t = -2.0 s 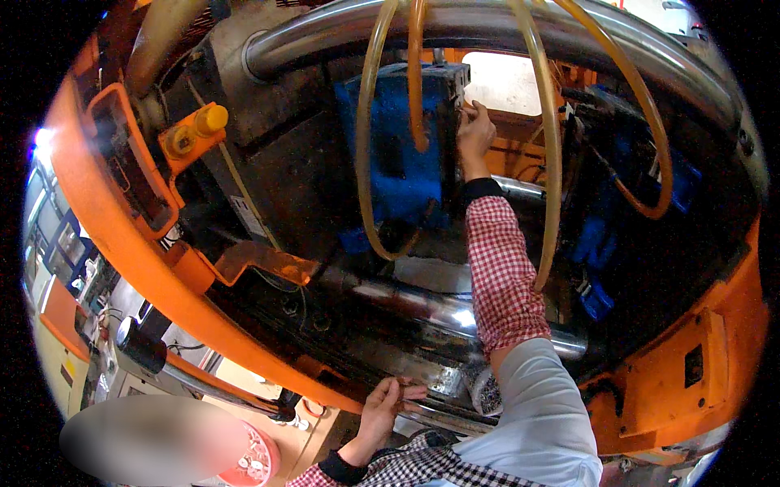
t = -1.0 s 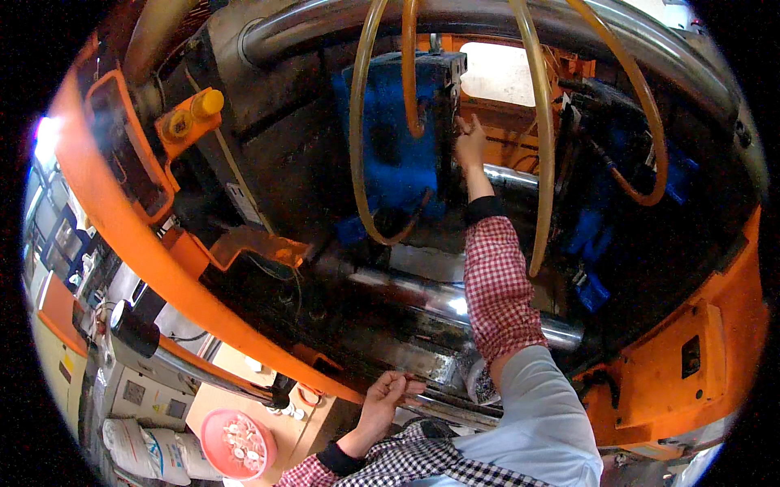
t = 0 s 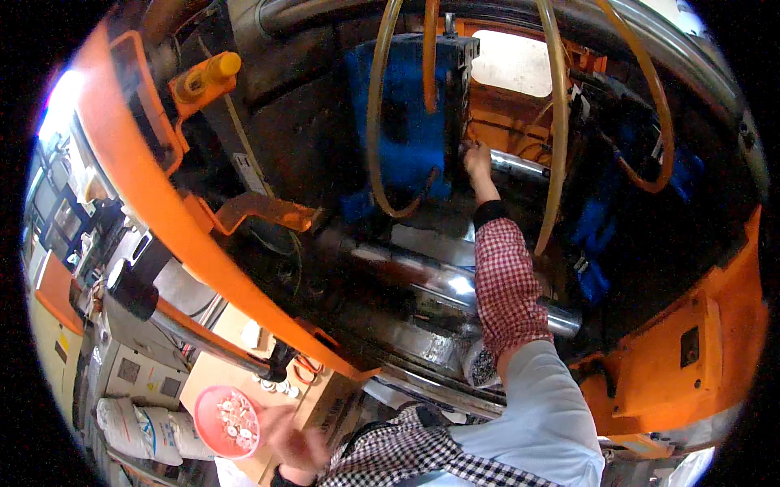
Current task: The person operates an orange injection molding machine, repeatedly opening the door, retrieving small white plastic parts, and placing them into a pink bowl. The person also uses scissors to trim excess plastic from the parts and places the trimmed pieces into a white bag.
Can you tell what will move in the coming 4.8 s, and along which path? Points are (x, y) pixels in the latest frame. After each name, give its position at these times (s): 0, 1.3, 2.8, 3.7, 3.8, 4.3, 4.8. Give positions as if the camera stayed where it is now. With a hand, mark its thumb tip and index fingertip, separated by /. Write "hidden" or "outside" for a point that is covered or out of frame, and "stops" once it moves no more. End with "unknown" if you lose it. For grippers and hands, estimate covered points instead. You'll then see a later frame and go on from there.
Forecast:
white plastic runner with round parts: (280, 388) (280, 388) (240, 451) (222, 451) (222, 454) (241, 455) (209, 452)
left hand: (308, 414)/(290, 404) outside/(596, 471) (240, 455)/(249, 448) (228, 456)/(231, 451) (229, 457)/(231, 451) (228, 465)/(215, 457) (217, 457)/(222, 452)
right hand: (473, 146)/(475, 137) (421, 434)/(427, 429) (232, 427)/(229, 424) (241, 448)/(238, 444) (242, 453)/(235, 446) (235, 428)/(237, 435) (219, 434)/(206, 428)

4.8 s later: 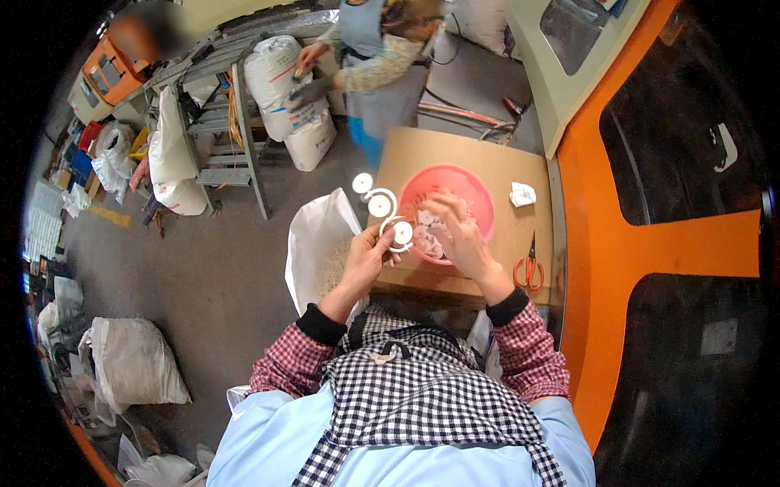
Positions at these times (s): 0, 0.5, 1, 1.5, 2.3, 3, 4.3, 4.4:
white plastic runner with round parts: (384, 213) (417, 239) (411, 223) (426, 227) (410, 242) (410, 237) (411, 240) (403, 245)
left hand: (392, 231)/(401, 233) (409, 233)/(419, 243) (402, 245)/(406, 234) (398, 242)/(403, 232) (403, 246)/(415, 251) (402, 236)/(415, 238) (405, 243)/(414, 250) (400, 256)/(406, 253)
right hand: (436, 225)/(433, 206) (433, 254)/(425, 251) (424, 229)/(415, 238) (436, 220)/(436, 222) (432, 239)/(424, 212) (437, 246)/(429, 237) (426, 263)/(419, 261) (430, 257)/(425, 265)

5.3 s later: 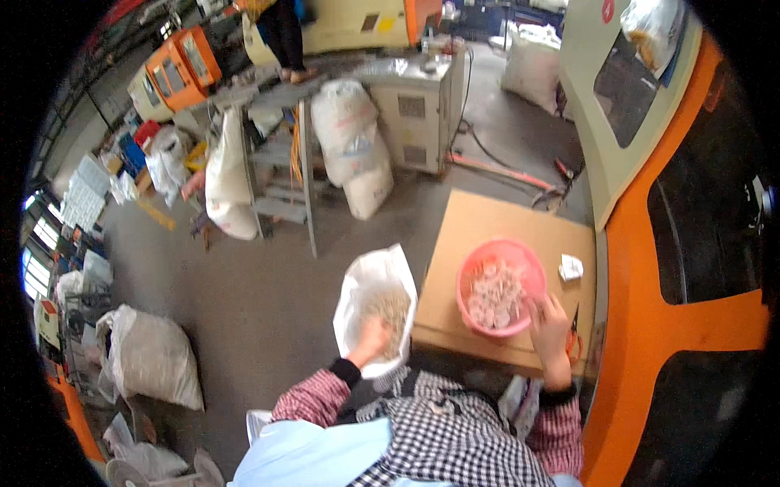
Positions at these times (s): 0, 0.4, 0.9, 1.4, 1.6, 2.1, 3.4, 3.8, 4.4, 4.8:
orange sliding machine door: (689, 323) (689, 323) (689, 323) hidden (714, 430) (725, 304) (730, 325) stops
bunch of small metal inserts: hidden hidden hidden hidden hidden hidden outside outside (588, 478) outside
left hand: (395, 331)/(391, 330) (514, 407)/(507, 401) (520, 428)/(519, 422) outside/(604, 481) outside (656, 431)/(655, 427) (615, 476)/outside outside (597, 476)/(596, 478) outside
right hand: (536, 305)/(540, 307) outside outside unknown

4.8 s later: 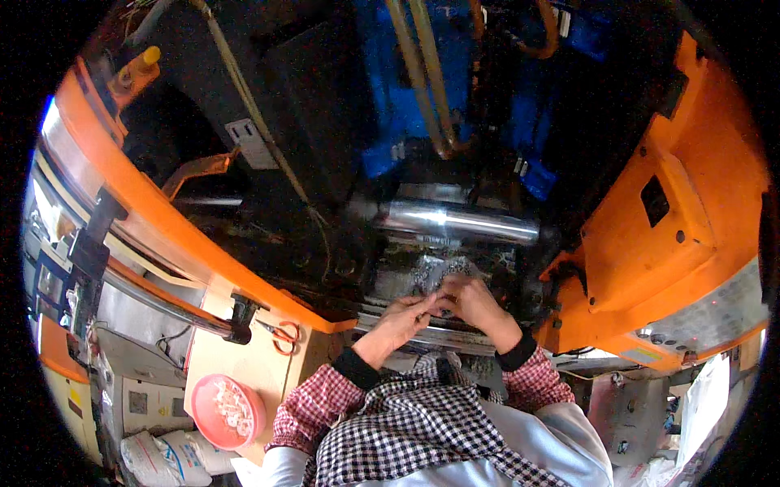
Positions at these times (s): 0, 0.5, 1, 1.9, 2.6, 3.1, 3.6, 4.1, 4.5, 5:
white plastic runner with round parts: hidden hidden hidden hidden (271, 406) (241, 387) stops
bunch of small metal inserts: (433, 302) hidden hidden hidden hidden hidden (296, 418) (299, 417) (299, 424) (283, 422)
left hand: (430, 297)/(439, 300) (377, 323)/(388, 321) (357, 374)/(371, 374) (328, 385)/(338, 383) (310, 428)/(322, 431) (291, 448)/(305, 449) (292, 411)/(311, 412) (294, 413)/(309, 416) (294, 418)/(305, 417) (250, 427)/(256, 425)
right hand: (440, 303)/(441, 296) (431, 147)/(420, 154) (436, 65)/(434, 67) (457, 74)/(460, 78) (306, 387)/(304, 379) (263, 378)/(260, 372) (294, 420)/(291, 417) (289, 422)/(284, 419) (293, 425)/(289, 423) (283, 422)/(280, 418)

